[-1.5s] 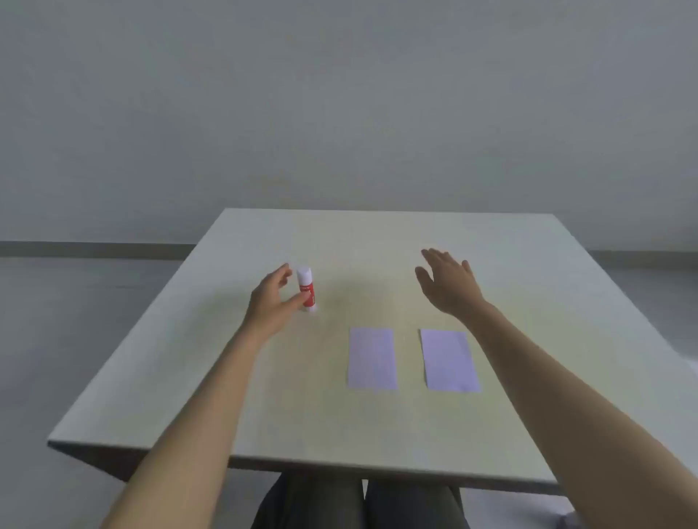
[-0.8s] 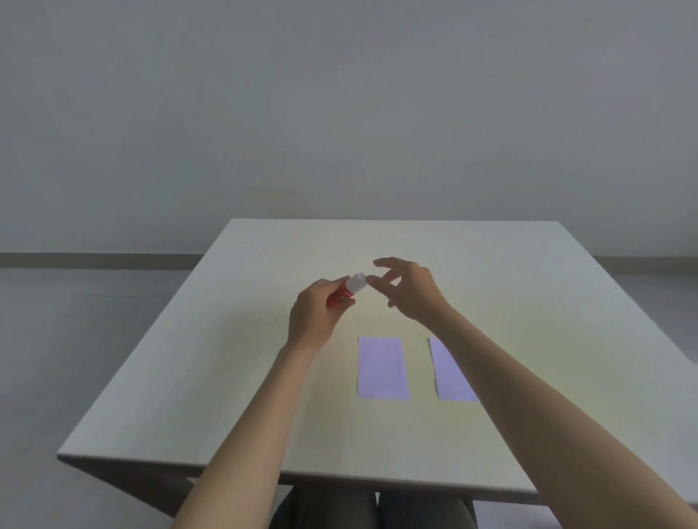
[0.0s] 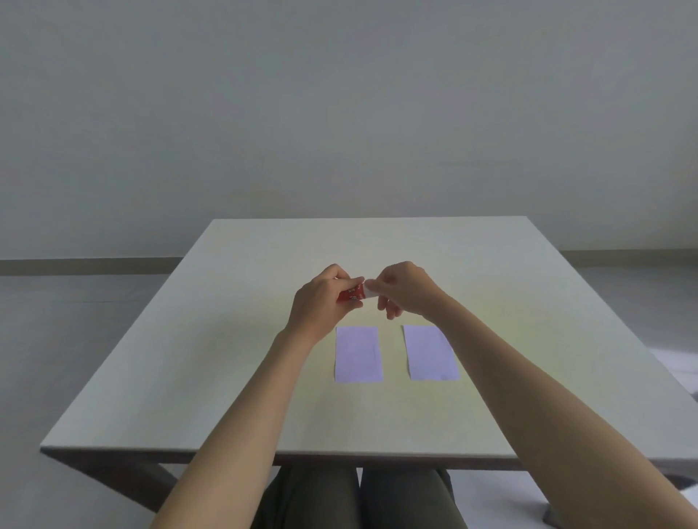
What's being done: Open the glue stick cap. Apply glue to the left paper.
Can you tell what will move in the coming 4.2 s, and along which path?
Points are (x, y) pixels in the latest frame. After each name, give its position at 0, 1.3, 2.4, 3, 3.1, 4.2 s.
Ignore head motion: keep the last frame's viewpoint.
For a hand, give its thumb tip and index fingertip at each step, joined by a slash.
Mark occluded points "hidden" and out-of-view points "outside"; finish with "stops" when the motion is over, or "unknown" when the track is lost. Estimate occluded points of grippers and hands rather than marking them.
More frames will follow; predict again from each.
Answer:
red and white glue stick: (349, 293) (339, 290) (360, 276) (352, 315) (349, 315) (377, 314)
white glue stick cap: (371, 289) (470, 290) (468, 299) stops
left hand: (358, 300)/(363, 277) (344, 291)/(338, 285) (356, 287)/(355, 276) (343, 370)/(343, 316) (343, 370)/(345, 318) (341, 373)/(349, 325)
right hand: (368, 282)/(377, 297) (473, 288)/(467, 281) (365, 284)/(361, 290) (355, 310)/(355, 317) (352, 312)/(351, 319) (382, 310)/(379, 316)

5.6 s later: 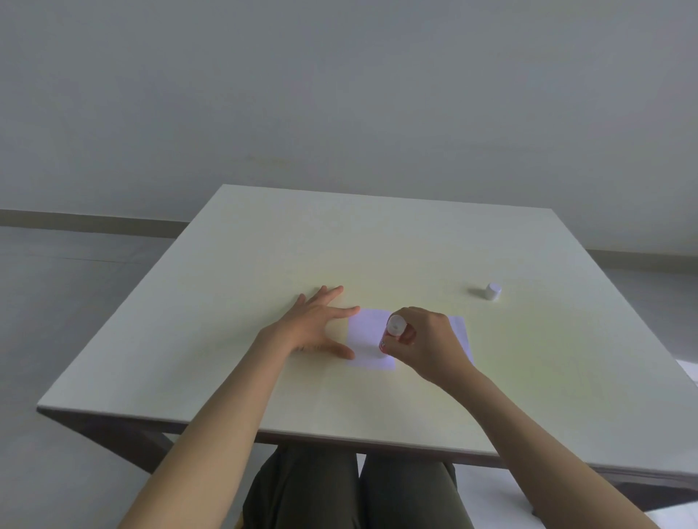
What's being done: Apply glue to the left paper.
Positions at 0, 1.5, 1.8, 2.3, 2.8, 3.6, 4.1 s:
red and white glue stick: (390, 339) (359, 330) (361, 318) (363, 301) (395, 306) (401, 326) (406, 296)
right hand: (393, 338)/(396, 341) (365, 329)/(370, 331) (363, 315)/(369, 318) (368, 300)/(369, 302) (397, 309)/(400, 312) (406, 326)/(409, 329) (415, 298)/(409, 294)

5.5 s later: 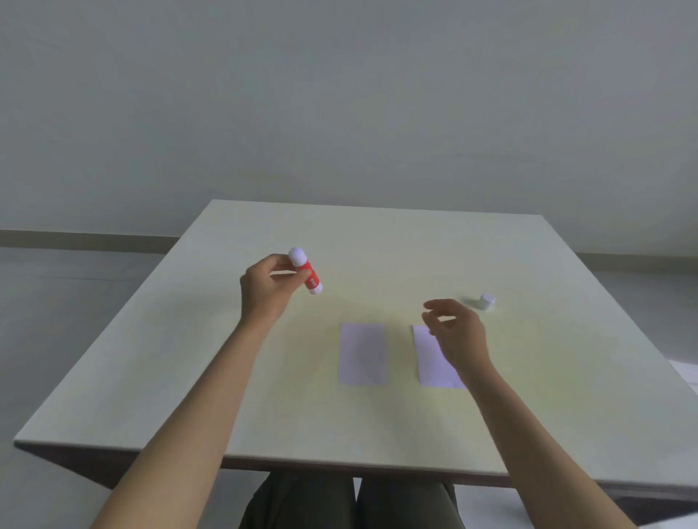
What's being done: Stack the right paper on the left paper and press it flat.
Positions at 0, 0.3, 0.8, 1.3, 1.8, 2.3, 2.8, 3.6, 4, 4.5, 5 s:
red and white glue stick: (308, 273) (301, 284) (300, 291) stops
light purple paper sheet: (440, 357) (440, 357) (440, 357) (454, 354) (453, 348) (452, 348) (452, 345) (412, 334) (376, 324) (364, 341) (361, 351)
left hand: (308, 267)/(307, 268) (304, 277)/(301, 282) (303, 287)/(301, 290) (306, 285)/(304, 288) (302, 281)/(267, 253) (343, 291)/(335, 272) (366, 314)/(361, 292) (392, 329)/(389, 325) (359, 320)/(355, 322) (338, 328)/(342, 338) (333, 333)/(325, 347)
right hand: (425, 315)/(423, 307) (448, 329)/(454, 315) (449, 334)/(451, 326) (448, 332)/(452, 323) (428, 344)/(442, 324) (427, 340)/(421, 306) (422, 336)/(418, 320) (391, 311)/(386, 307) (389, 311)/(395, 295) (385, 332)/(391, 339) (390, 343)/(389, 350)

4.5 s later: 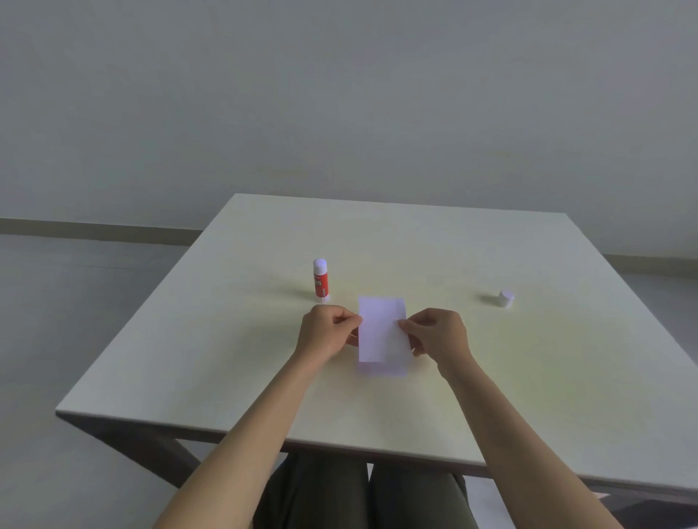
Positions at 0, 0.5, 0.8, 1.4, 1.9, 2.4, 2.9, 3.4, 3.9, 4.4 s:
light purple paper sheet: (383, 329) (379, 340) stops
left hand: (356, 319)/(360, 328) (351, 324)/(342, 336) (353, 326)/(344, 337) (353, 332)/(347, 337) (363, 352)/(367, 325) (366, 364)/(364, 298) (365, 363)/(368, 315) (367, 362)/(367, 305) (365, 374)/(366, 304) (371, 373)/(368, 306)
right hand: (402, 325)/(408, 332) (406, 336)/(405, 343) (405, 338)/(406, 345) (409, 342)/(411, 341) (408, 340)/(409, 332) (388, 332)/(359, 316) (425, 327)/(399, 313) (382, 327)/(354, 307) (383, 330)/(356, 324) (389, 364)/(356, 360)

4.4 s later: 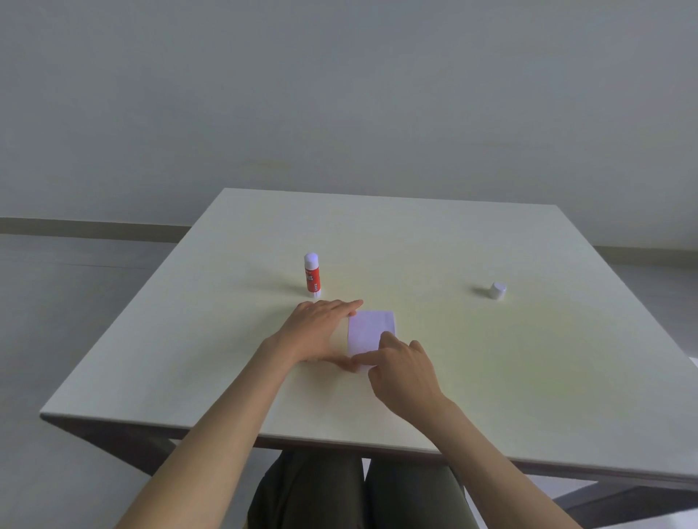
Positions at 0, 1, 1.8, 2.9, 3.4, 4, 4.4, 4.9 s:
left hand: (365, 368)/(361, 300) (357, 366)/(367, 318) (357, 369)/(356, 288) stops
right hand: (383, 359)/(349, 355) (408, 330)/(385, 337) (386, 315)/(356, 310) (409, 339)/(394, 347) (370, 350)/(343, 352) (391, 328)/(362, 322) (380, 320)/(350, 316) (370, 356)/(348, 356)

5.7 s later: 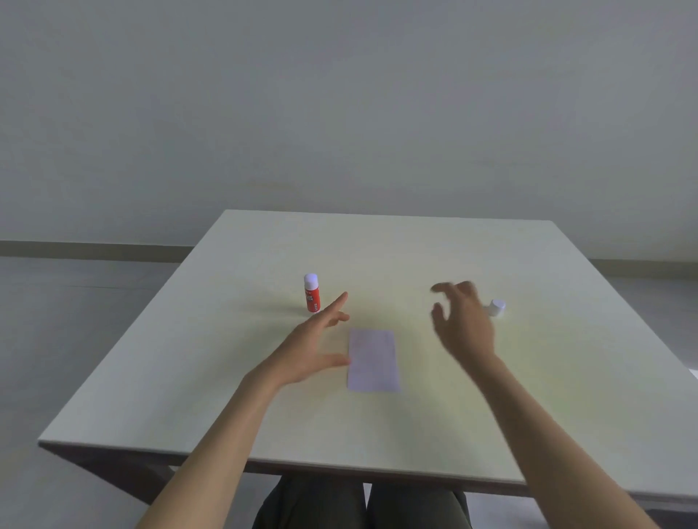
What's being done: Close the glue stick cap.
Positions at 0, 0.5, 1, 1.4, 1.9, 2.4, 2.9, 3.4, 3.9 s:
red and white glue stick: (313, 298) (313, 298) (315, 296) (342, 291) (349, 298) (347, 301) (333, 297) (311, 298) (313, 300)
white glue stick cap: (497, 309) (488, 308) (480, 306) (398, 276) (379, 288) (371, 295) (341, 277) (307, 281) (311, 282)
left hand: (352, 359)/(349, 296) (313, 312)/(291, 285) (320, 300)/(318, 307) (347, 298)/(347, 269) (354, 303)/(360, 272) (354, 305)/(360, 277) (347, 308)/(337, 296) (324, 305)/(308, 301) (328, 308)/(311, 298)
right hand: (438, 306)/(432, 289) (490, 309)/(485, 294) (483, 309)/(476, 297) (403, 281)/(398, 266) (384, 293)/(378, 278) (373, 286)/(374, 293) (355, 277)/(363, 271) (391, 307)/(391, 299) (392, 317)/(390, 308)

